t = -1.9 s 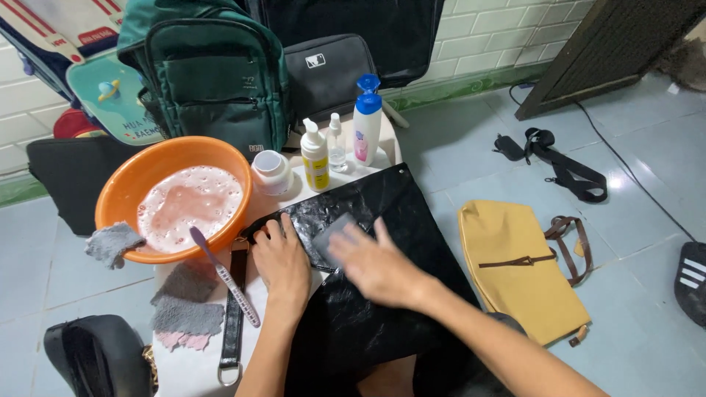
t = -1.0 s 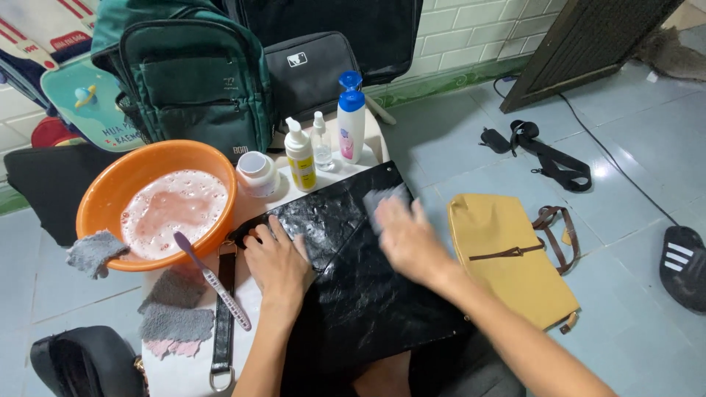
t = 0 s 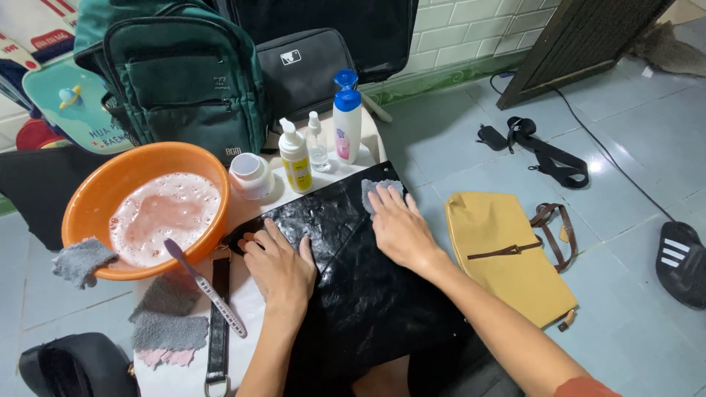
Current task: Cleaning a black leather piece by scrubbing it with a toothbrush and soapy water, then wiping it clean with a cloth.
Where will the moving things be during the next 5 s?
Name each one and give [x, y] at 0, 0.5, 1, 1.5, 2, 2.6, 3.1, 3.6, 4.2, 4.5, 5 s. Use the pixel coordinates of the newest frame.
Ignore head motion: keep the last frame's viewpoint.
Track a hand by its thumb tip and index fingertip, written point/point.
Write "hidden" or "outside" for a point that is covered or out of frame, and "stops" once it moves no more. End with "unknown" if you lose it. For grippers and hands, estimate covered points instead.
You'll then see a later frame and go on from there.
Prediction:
grey wiping cloth: [381, 193] [389, 200] [309, 233] [350, 258] [373, 238] [363, 267] [351, 315] [309, 333] [283, 351] [293, 351] [432, 310]
left hand: [308, 236]/[266, 221] [307, 236]/[266, 222] [290, 245]/[273, 221] [301, 239]/[264, 221] [324, 238]/[261, 224] [324, 238]/[263, 225] [324, 237]/[262, 223] [325, 231]/[264, 230] [259, 380]/[281, 392] [252, 377]/[270, 380] [251, 380]/[269, 384]
right hand: [378, 220]/[372, 197] [384, 231]/[377, 207] [319, 265]/[303, 244] [366, 288]/[344, 260] [378, 280]/[364, 242] [366, 312]/[359, 269] [367, 350]/[343, 325] [313, 374]/[297, 340] [290, 393]/[277, 369] [301, 374]/[294, 360] [439, 333]/[425, 317]

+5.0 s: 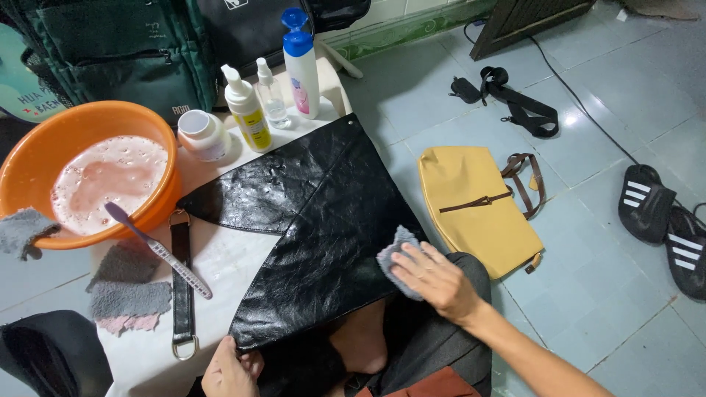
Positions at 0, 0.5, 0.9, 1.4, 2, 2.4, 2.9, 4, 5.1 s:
grey wiping cloth: [399, 260] [478, 249] [345, 240] [323, 207] [292, 191] [322, 174] [323, 142] [338, 180] [338, 183]
purple toothbrush: [159, 249] [159, 249] [159, 249] [159, 249] [159, 249] [159, 249] [159, 249] [164, 252] [141, 314]
black leather piece: [329, 225] [330, 233] [333, 232] [327, 232] [333, 232] [327, 233] [329, 234] [318, 248] [318, 248]
left hand: [226, 340]/[245, 342] [209, 347]/[231, 351] [309, 327]/[327, 327] [324, 319]/[342, 331] [332, 320]/[343, 321] [329, 319]/[341, 333] [327, 319]/[340, 339] [182, 265]/[179, 263] [145, 342]/[133, 332]
right hand: [407, 281]/[393, 267] [491, 239]/[482, 225] [362, 253]/[333, 226] [332, 192]/[321, 189] [301, 209]/[286, 195] [346, 187]/[316, 187] [343, 162]/[315, 147] [350, 205]/[331, 182] [355, 212]/[334, 187]

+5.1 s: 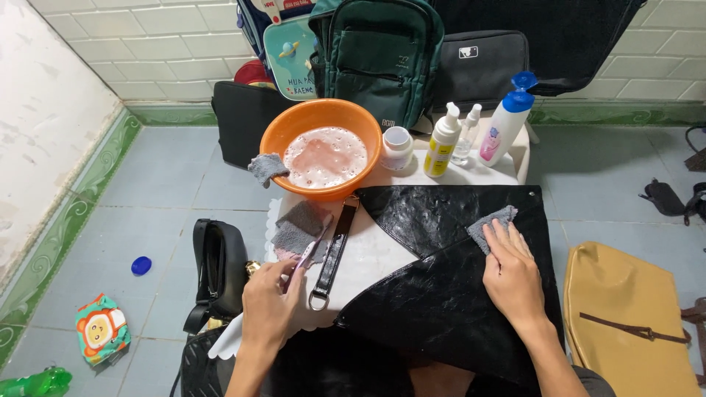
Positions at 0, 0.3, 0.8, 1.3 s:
grey wiping cloth: [491, 226] [490, 226] [488, 229] [486, 253]
left hand: [301, 273]/[295, 263] [302, 266]/[296, 258] [308, 267]/[297, 255] [380, 348]/[370, 341]
right hand: [495, 258]/[485, 228] [495, 258]/[485, 227] [492, 260]/[484, 232] [481, 276]/[480, 269]

